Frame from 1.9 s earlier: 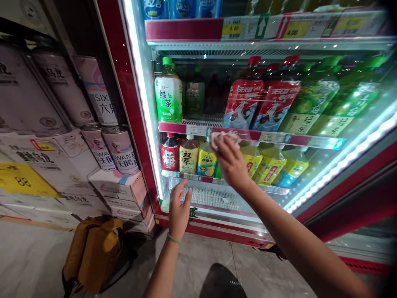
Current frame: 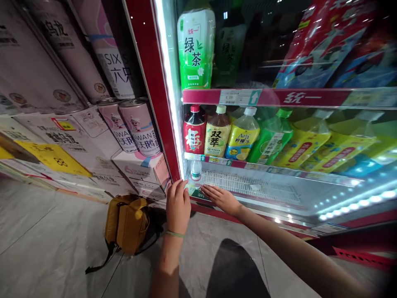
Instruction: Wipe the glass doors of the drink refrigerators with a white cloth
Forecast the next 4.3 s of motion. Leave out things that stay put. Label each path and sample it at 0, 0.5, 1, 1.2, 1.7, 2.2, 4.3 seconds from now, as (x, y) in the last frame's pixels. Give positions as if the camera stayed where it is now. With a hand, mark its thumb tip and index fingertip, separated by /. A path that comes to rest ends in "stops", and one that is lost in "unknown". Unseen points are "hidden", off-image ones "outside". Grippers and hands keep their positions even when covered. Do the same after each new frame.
white cloth: hidden (219, 189) (285, 145) (248, 196) (271, 176) (321, 161) (368, 210)
left hand: (185, 188)/(189, 181) (204, 186)/(207, 176) (216, 188)/(221, 178) (223, 189)/(227, 178) (244, 189)/(253, 174) (254, 192)/(267, 176) (277, 209)/(304, 199)
right hand: (212, 193)/(199, 190) (227, 194)/(215, 189) (272, 166)/(269, 154) (254, 202)/(243, 197) (279, 188)/(271, 179) (307, 179)/(311, 167) (370, 214)/(353, 208)

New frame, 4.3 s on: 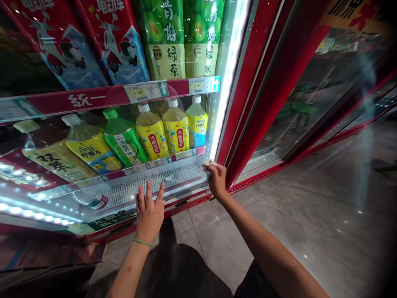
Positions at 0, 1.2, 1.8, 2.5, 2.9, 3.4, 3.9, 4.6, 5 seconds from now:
white cloth: (209, 167) (197, 190) (201, 185) (198, 188) (197, 190) (198, 190) (196, 189) (207, 186) (178, 188)
left hand: (161, 200)/(164, 185) (156, 205)/(158, 187) (155, 206)/(157, 188) (155, 207)/(156, 189) (155, 206)/(157, 190) (156, 207)/(159, 191) (156, 208)/(160, 192) (151, 212)/(156, 203) (138, 210)/(142, 198)
right hand: (208, 170)/(205, 169) (195, 190)/(192, 188) (199, 187)/(199, 185) unknown

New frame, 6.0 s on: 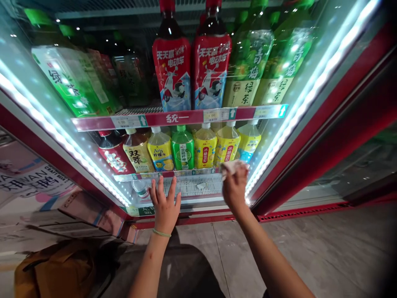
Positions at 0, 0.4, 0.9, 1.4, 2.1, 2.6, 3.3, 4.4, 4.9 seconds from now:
white cloth: (231, 168) (205, 156) (224, 149) (239, 158) (183, 101) (85, 131) (47, 108) (157, 169) (330, 47)
left hand: (178, 193)/(177, 178) (173, 172)/(170, 155) (184, 159)/(173, 138) (183, 158)/(172, 141) (111, 154)/(94, 132) (40, 155)/(50, 136) outside (93, 151)/(83, 119) (140, 137)/(115, 94)
right hand: (226, 179)/(223, 169) (208, 165)/(200, 156) (232, 156)/(225, 143) (242, 160)/(235, 149) (186, 133)/(166, 111) (108, 149)/(66, 139) (85, 137)/(29, 121) (171, 173)/(150, 172) (295, 83)/(318, 39)

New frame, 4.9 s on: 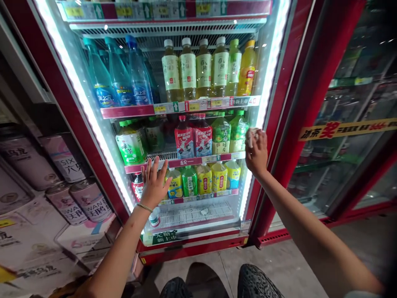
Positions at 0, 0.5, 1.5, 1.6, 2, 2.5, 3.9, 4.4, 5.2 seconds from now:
white cloth: (252, 137) (163, 160) (262, 162) (246, 168) (202, 177) (189, 203) hidden hidden outside
red-framed glass fridge door with yellow banner: (338, 124) (338, 124) (338, 124) (338, 124) (338, 124) (338, 124) (338, 124) (338, 124) (287, 52)
left hand: (170, 177)/(167, 161) (134, 183)/(133, 166) (184, 182)/(187, 168) (186, 181)/(189, 167) (173, 186)/(177, 173) (169, 188)/(173, 176) unknown
right hand: (244, 147)/(246, 134) (168, 172)/(159, 162) (255, 172)/(256, 158) (244, 178)/(241, 165) (214, 181)/(200, 178) (198, 204)/(185, 204) unknown

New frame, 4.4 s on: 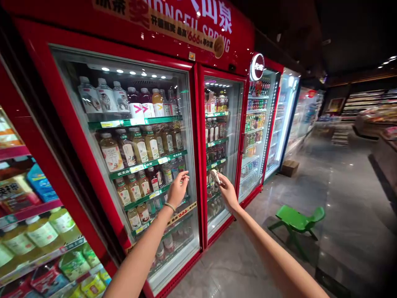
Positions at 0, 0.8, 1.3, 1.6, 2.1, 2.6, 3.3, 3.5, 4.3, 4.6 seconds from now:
white cloth: (215, 175) (211, 140) (213, 132) (201, 144) (179, 148) hidden hidden hidden hidden hidden
red-framed glass fridge door with yellow banner: (149, 174) (146, 168) (145, 168) (115, 234) (110, 281) (30, 249) (11, 214) (12, 219) (9, 226) (2, 234)
left hand: (186, 177)/(188, 172) (205, 150)/(202, 153) (227, 170)/(222, 177) (251, 218)/(227, 236) unknown
right hand: (216, 182)/(214, 175) (213, 142)/(208, 139) (214, 138)/(212, 132) (204, 150)/(202, 145) (181, 155)/(182, 146) unknown

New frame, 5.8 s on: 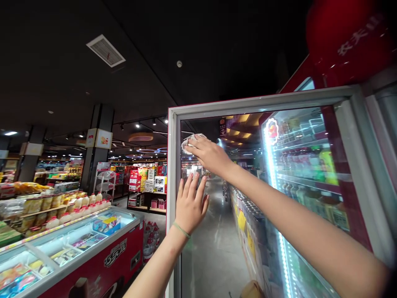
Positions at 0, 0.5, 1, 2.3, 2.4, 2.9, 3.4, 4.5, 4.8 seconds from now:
white cloth: (192, 143) (205, 135) (223, 122) (226, 140) (239, 130) (243, 126) (251, 131) (271, 113) (314, 120)
red-framed glass fridge door with yellow banner: (264, 211) (256, 211) (255, 211) (256, 212) (258, 212) (255, 212) (253, 209) (247, 202) (250, 206)
left hand: (206, 195)/(206, 178) (205, 195)/(206, 178) (206, 195)/(206, 178) (221, 192)/(217, 176) (221, 192)/(217, 176) (220, 193)/(217, 177) (220, 194)/(221, 178) (253, 186)/(262, 167) (252, 186)/(264, 168)
right hand: (198, 149)/(184, 144) (208, 142)/(194, 137) (225, 132)/(214, 125) (234, 147)/(217, 143) (240, 140)/(223, 135) (250, 137)/(231, 133) (258, 142)/(238, 137) (286, 123)/(265, 113) (319, 130)/(302, 116)

